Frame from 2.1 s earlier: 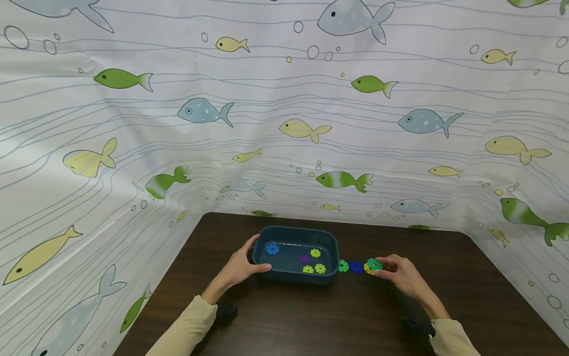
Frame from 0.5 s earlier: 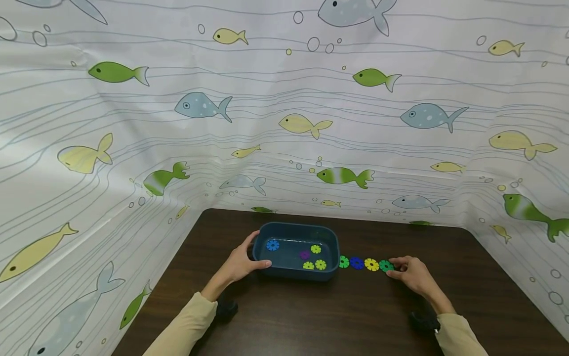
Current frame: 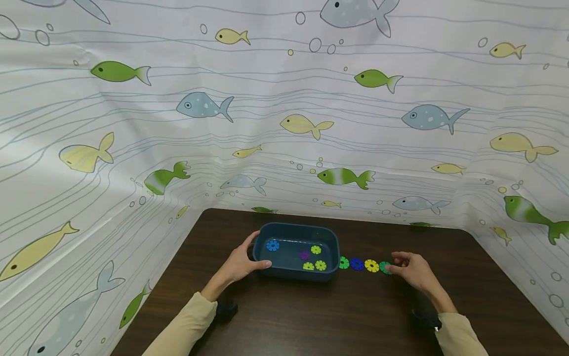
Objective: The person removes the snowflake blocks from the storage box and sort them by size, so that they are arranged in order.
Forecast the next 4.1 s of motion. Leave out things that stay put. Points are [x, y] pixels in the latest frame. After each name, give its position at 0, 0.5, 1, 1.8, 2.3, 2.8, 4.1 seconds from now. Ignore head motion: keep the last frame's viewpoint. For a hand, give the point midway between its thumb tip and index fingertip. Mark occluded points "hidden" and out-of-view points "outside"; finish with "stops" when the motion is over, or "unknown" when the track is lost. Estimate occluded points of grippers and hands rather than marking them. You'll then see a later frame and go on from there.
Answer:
light blue snowflake block: [273, 245] [273, 245] [273, 245] [273, 245] [273, 245] [270, 245] [287, 241]
right hand: [386, 264] [363, 253] [330, 246] [278, 248] [267, 250] [266, 249] [281, 242]

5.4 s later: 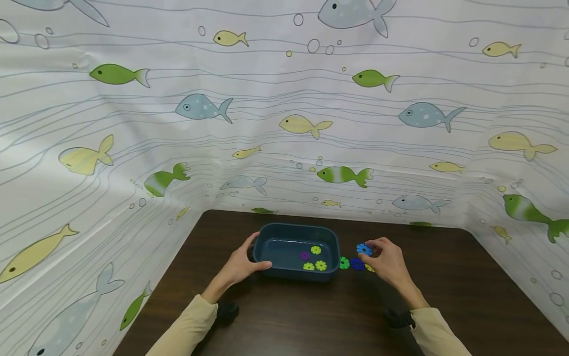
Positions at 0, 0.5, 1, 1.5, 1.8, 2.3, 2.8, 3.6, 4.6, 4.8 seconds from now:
light blue snowflake block: [364, 249] [387, 257] [400, 264] [402, 268] stops
right hand: [360, 254] [383, 261] [398, 267] [399, 270] [400, 271] [386, 257] [340, 250] [298, 260] stops

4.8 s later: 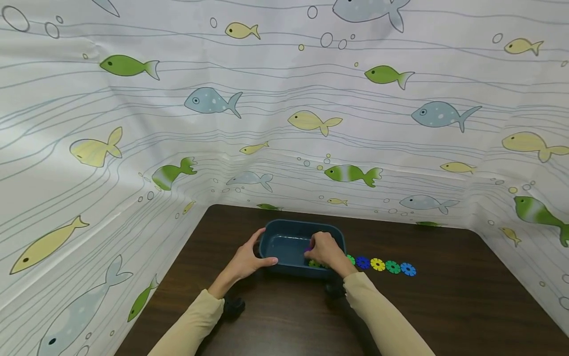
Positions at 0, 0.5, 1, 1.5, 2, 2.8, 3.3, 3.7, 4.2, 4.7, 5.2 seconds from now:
small purple snowflake block: [311, 245] [323, 243] [357, 243] [392, 251] [416, 259] [424, 268] stops
right hand: [303, 255] [317, 249] [351, 247] [388, 256] [413, 262] [421, 271] [422, 271] [411, 259] [367, 250] [331, 244] [315, 243]

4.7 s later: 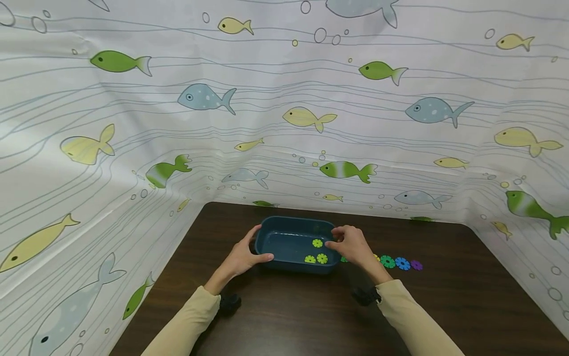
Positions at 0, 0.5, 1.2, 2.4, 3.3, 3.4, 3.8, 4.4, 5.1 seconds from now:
small lime green snowflake block: [317, 243] [317, 243] [314, 242] [314, 240] [332, 240] [336, 241] [357, 245] [390, 249] [425, 261]
right hand: [326, 240] [311, 240] [310, 251] [309, 249] [327, 243] [332, 245] [353, 249] [387, 253] [424, 263]

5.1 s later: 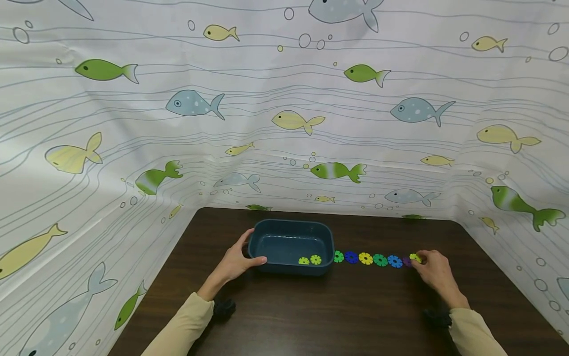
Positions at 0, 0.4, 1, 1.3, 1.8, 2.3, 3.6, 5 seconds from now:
right hand: [415, 260] [420, 263] [419, 259] [396, 248] [345, 244] [312, 255] [309, 261] [306, 259]

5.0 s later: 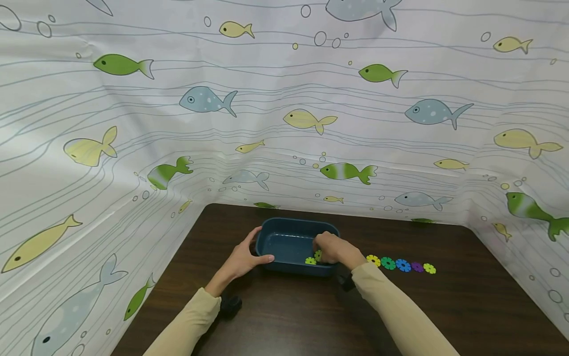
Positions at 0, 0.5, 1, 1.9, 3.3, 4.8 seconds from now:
small lime green snowflake block: [318, 255] [317, 251] [327, 246] [392, 252] [443, 268] hidden
right hand: [313, 259] [311, 255] [322, 249] [387, 258] [441, 269] [396, 247]

